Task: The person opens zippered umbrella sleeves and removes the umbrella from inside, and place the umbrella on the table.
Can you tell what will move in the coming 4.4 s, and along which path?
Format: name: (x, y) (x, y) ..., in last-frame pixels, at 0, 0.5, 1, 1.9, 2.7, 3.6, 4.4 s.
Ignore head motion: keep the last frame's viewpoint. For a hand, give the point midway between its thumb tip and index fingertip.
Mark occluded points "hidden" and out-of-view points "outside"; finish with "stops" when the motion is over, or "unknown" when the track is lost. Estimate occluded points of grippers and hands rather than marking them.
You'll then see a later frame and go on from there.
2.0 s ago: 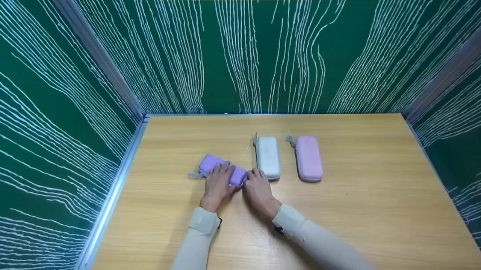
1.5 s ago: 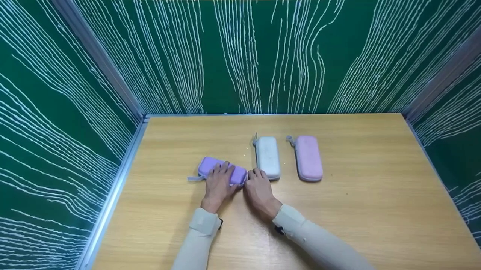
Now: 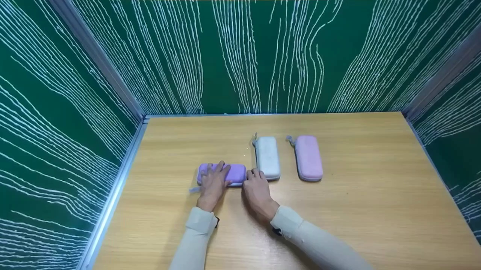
left hand: (241, 173) (239, 173) (236, 173) (232, 173) (232, 173) stops
right hand: (258, 180) (256, 181) (256, 182) (253, 185) (248, 185) (243, 184) (236, 185)

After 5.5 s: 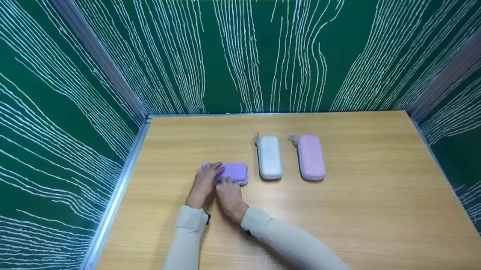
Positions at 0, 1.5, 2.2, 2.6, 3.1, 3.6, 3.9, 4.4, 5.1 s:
right hand: (231, 185) (243, 175) (243, 173) (242, 175) (242, 178) (241, 183) (241, 184) (240, 186) (239, 188)

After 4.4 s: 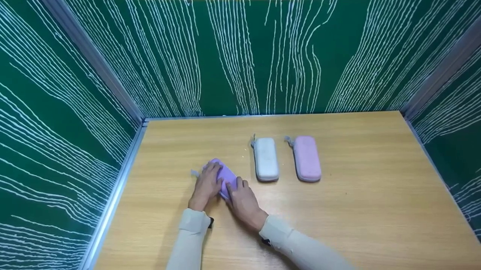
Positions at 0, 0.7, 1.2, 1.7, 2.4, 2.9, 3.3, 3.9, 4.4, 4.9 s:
right hand: (236, 187) (236, 190) (235, 190) (235, 188) (235, 188) (238, 191) (238, 194) (248, 184) stops

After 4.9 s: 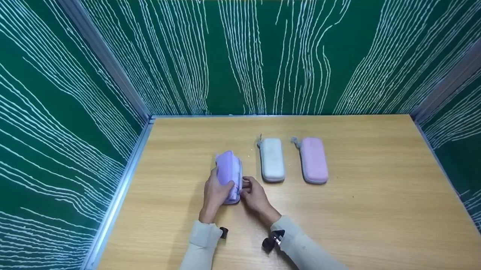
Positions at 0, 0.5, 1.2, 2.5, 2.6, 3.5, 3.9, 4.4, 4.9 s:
purple zippered umbrella case: (229, 178) (227, 178) (223, 178) stops
left hand: (234, 173) (227, 170) (216, 171) (210, 174) stops
right hand: (251, 183) (250, 184) (248, 184) (234, 181) (234, 182) (235, 176) stops

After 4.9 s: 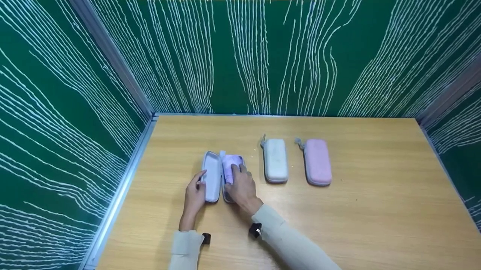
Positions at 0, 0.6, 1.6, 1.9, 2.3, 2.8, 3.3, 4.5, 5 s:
purple zippered umbrella case: (223, 178) (221, 176) (210, 172) (207, 167) (203, 165) (201, 161) (199, 159) (194, 155) (194, 154)
folded lavender umbrella: (234, 173) (241, 166) (245, 167) (244, 168) (241, 168) (238, 168) (235, 165) (229, 159) (228, 157)
left hand: (214, 175) (213, 174) (203, 168) (200, 164) (197, 161) (196, 156) (192, 154) (186, 149) (186, 149)
right hand: (240, 173) (249, 167) (252, 167) (251, 167) (247, 168) (244, 169) (239, 166) (233, 159) (231, 157)

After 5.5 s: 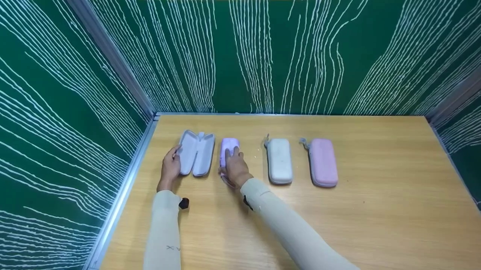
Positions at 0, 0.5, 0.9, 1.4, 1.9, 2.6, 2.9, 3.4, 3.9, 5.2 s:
left hand: (189, 148) (190, 147) (189, 148) (204, 152) (245, 161) (263, 170) (270, 174) (283, 177) (297, 176) (297, 176)
right hand: (234, 156) (233, 156) (234, 157) (242, 161) (263, 162) (275, 165) (282, 167) (292, 169) (301, 170) (310, 163)

